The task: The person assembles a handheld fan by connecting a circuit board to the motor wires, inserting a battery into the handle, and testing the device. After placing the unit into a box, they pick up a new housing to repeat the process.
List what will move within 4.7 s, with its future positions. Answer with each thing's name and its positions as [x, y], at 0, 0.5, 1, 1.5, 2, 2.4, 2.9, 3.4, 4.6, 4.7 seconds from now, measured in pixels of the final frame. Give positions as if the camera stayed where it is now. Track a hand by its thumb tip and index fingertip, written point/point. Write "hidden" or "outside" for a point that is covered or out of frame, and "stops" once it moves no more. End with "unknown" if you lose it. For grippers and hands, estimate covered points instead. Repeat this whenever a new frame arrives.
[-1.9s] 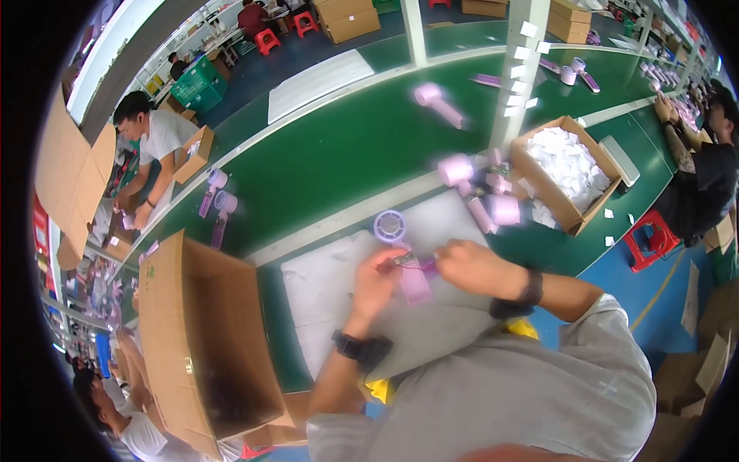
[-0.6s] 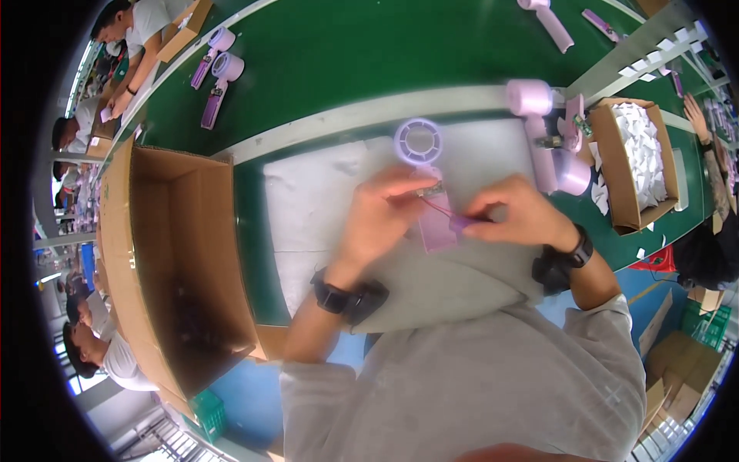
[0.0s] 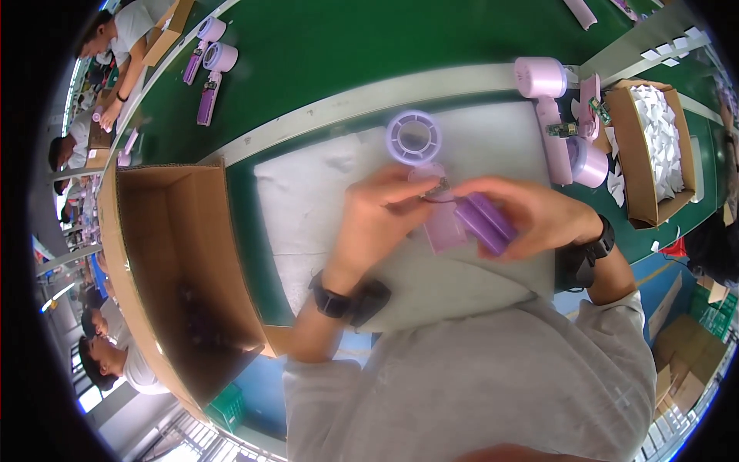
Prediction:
lilac handheld fan housing: [428, 179] [429, 180] [429, 182] [431, 181] [431, 179] [457, 184] [496, 161] [474, 54] [459, 12] [459, 12]
purple battery pack: [486, 224] [467, 240] [446, 235] [446, 229] [446, 224] [471, 232] [507, 213] [481, 76] [465, 37] [465, 37]
lilac handheld fan housing: [547, 113] [547, 113] [547, 113] [547, 113] [547, 113] [547, 113] [547, 113] [547, 113] [534, 108] [532, 104]
left hand: [423, 209]/[434, 179] [427, 208]/[435, 180] [425, 208]/[439, 181] [424, 208]/[441, 184] [435, 220]/[445, 180] [468, 216]/[471, 176] [509, 190]/[519, 155] [329, 125]/[300, 107] [195, 270]/[182, 271] [197, 262]/[183, 261]
right hand: [506, 269]/[456, 208] [479, 272]/[449, 217] [460, 265]/[446, 220] [464, 260]/[453, 233] [457, 251]/[453, 212] [466, 206]/[475, 190] [526, 190]/[520, 171] [511, 120]/[496, 69] [524, 129]/[522, 95] [526, 126]/[520, 95]

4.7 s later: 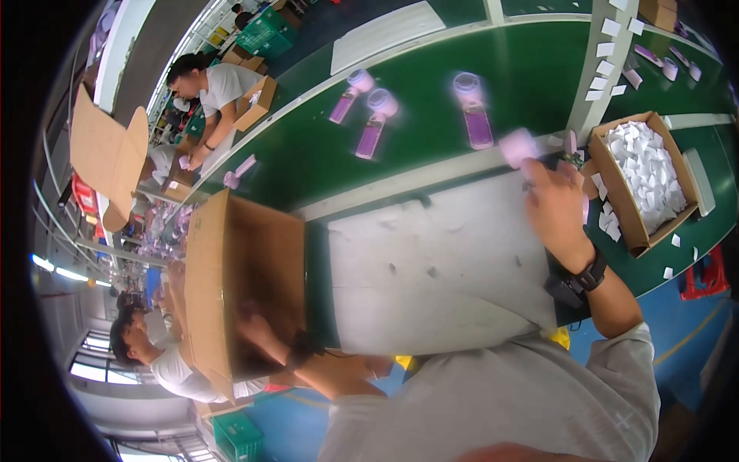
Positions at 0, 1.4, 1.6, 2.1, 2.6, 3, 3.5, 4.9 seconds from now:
lilac handheld fan housing: [529, 171] [475, 218] [475, 218] [475, 218] [485, 226] [485, 230] [483, 233] [480, 233]
purple battery pack: hidden [476, 240] [485, 246] [499, 221] [526, 245] [504, 257] [507, 261] [496, 250]
left hand: [247, 303]/[234, 298] [452, 251]/[465, 233] [462, 255]/[474, 240] [466, 247]/[457, 215] [478, 270]/[471, 237] [475, 276]/[481, 247] [468, 270]/[485, 254] [478, 260]/[474, 258]
right hand: [534, 194]/[525, 168] [494, 240]/[490, 233] [505, 228]/[497, 228] [532, 196]/[519, 199] [527, 201]/[517, 206] [489, 260]/[486, 244] [489, 264]/[495, 257] [491, 255]/[485, 235]

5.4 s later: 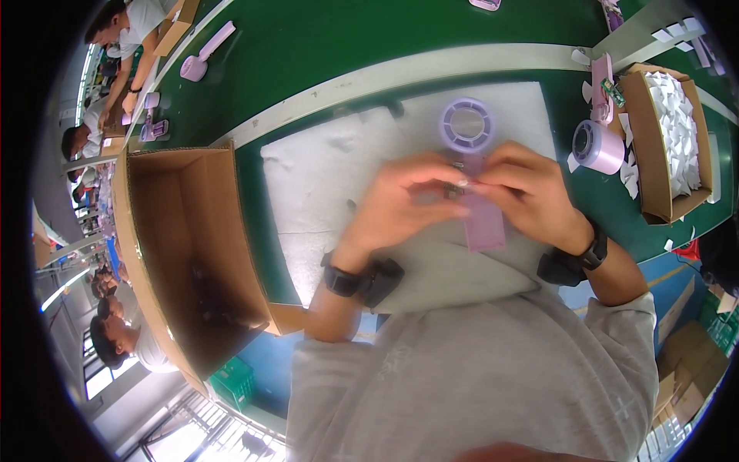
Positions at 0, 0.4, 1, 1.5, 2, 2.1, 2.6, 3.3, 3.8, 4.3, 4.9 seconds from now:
purple battery pack: hidden hidden hidden [507, 192] [518, 190] [520, 194] [527, 210] [537, 232] stops
left hand: [459, 201]/[465, 182] [454, 204]/[461, 178] [453, 205]/[463, 182] [457, 197]/[475, 164] [466, 195]/[475, 168] [467, 196]/[476, 171] [470, 194]/[484, 170] [478, 202]/[491, 172] [478, 198]/[488, 174] [479, 193]/[487, 175] [473, 198]/[499, 179]
right hand: [478, 193]/[481, 183] [483, 199]/[479, 191] [484, 198]/[478, 190] [483, 191]/[478, 170] [492, 190]/[485, 157] [494, 192]/[486, 164] [496, 189]/[490, 161] [507, 193]/[505, 176] [509, 194]/[503, 180] [506, 194]/[499, 176] [509, 211]/[506, 173]

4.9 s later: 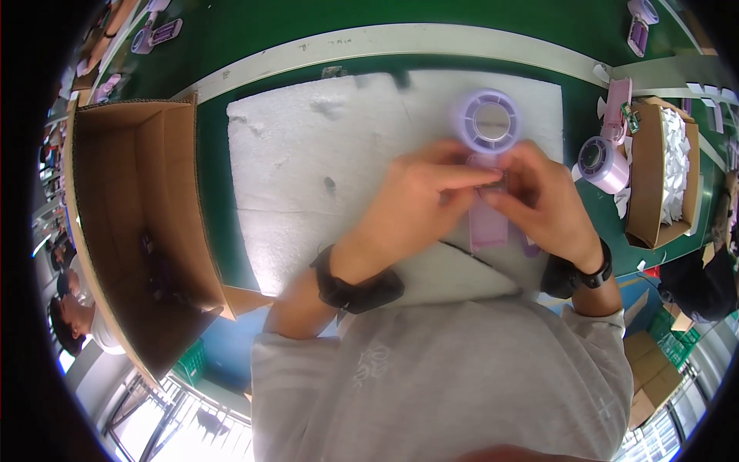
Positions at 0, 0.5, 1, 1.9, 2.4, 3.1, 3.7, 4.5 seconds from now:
lilac handheld fan housing: [488, 170] [459, 137] [461, 138] [459, 138] [458, 138] [450, 133] [427, 104] [399, 82]
purple battery pack: [531, 240] [518, 175] [512, 167] [508, 168] [504, 168] [490, 158] [469, 127] [454, 103]
left hand: [459, 187]/[493, 173] [433, 164]/[471, 135] [438, 169]/[470, 139] [444, 169]/[468, 133] [427, 170]/[470, 136] [433, 151]/[459, 124] [423, 124]/[435, 94] [392, 101]/[399, 72]
right hand: [494, 206]/[497, 165] [512, 199]/[513, 152] [525, 190]/[533, 174] [525, 187]/[527, 173] [523, 188]/[523, 179] [509, 170]/[514, 170] [493, 143]/[504, 135] outside

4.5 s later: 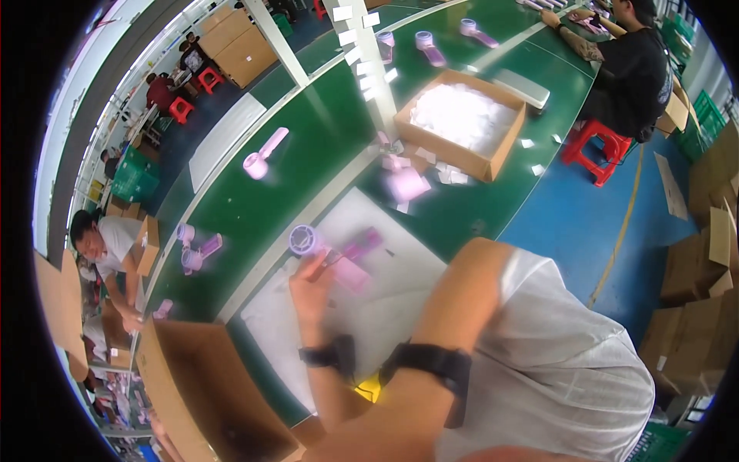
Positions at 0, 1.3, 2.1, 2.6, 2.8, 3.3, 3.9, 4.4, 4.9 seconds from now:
lilac handheld fan housing: [327, 258] [309, 268] [324, 260] [324, 259] [337, 258] [336, 257] [352, 247] [361, 249] [341, 257]
purple battery pack: [363, 244] [382, 248] [386, 264] [380, 274] [377, 275] [372, 272] [360, 271] [363, 272] [358, 275]
left hand: [331, 270]/[323, 253] [353, 270]/[346, 250] [363, 270]/[353, 247] [360, 268]/[352, 247] [361, 268]/[355, 246] [359, 266]/[355, 243] [356, 262]/[351, 241] [374, 278]/[353, 245] [385, 272]/[367, 242]
right hand: outside [384, 251]/[354, 236] [414, 282]/[366, 255] [410, 284]/[367, 262] [408, 284]/[367, 262] [411, 278]/[372, 263] [412, 277]/[381, 264] [398, 283]/[378, 266] [381, 263]/[372, 251]

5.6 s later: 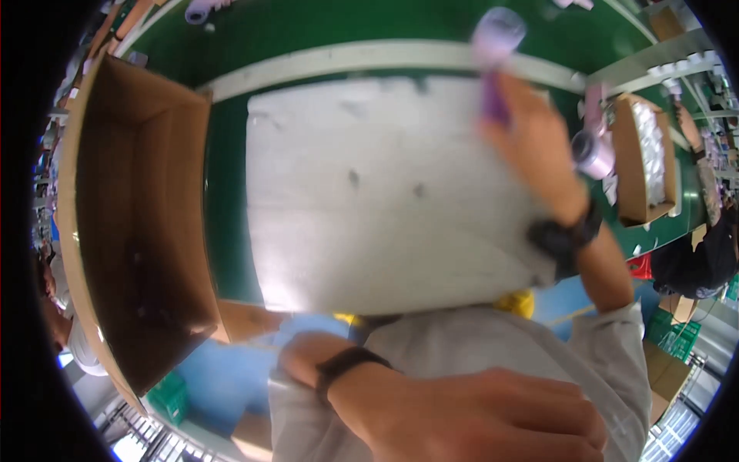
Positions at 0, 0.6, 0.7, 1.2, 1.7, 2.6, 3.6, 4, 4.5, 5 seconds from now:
lilac handheld fan housing: [497, 67] [533, 32] [542, 31] [543, 31] [624, 59] stops
purple battery pack: [495, 98] [522, 48] [528, 46] [516, 32] [610, 57] stops
lilac handheld fan housing: [210, 5] [210, 5] [210, 5] [210, 5] [210, 5] [401, 10] [471, 130] [455, 134] [471, 128] [482, 136]
purple battery pack: hidden hidden hidden hidden hidden hidden hidden [510, 116] [492, 152] [499, 163]
left hand: outside [511, 245]/[534, 303] [519, 182]/[527, 247] [461, 87]/[455, 127] [426, 50]/[464, 112] [412, 9]/[469, 50] [207, 196]/[191, 190] [428, 161]/[438, 103] [457, 156]/[467, 112] [463, 159]/[465, 145]
right hand: [491, 120]/[507, 71] [511, 66]/[533, 34] [509, 65]/[531, 34] [499, 57]/[516, 30] [416, 15]/outside [500, 6]/[483, 4] [482, 151]/[474, 144] [511, 100]/[491, 86] [472, 150]/[484, 134] [478, 154]/[494, 148]

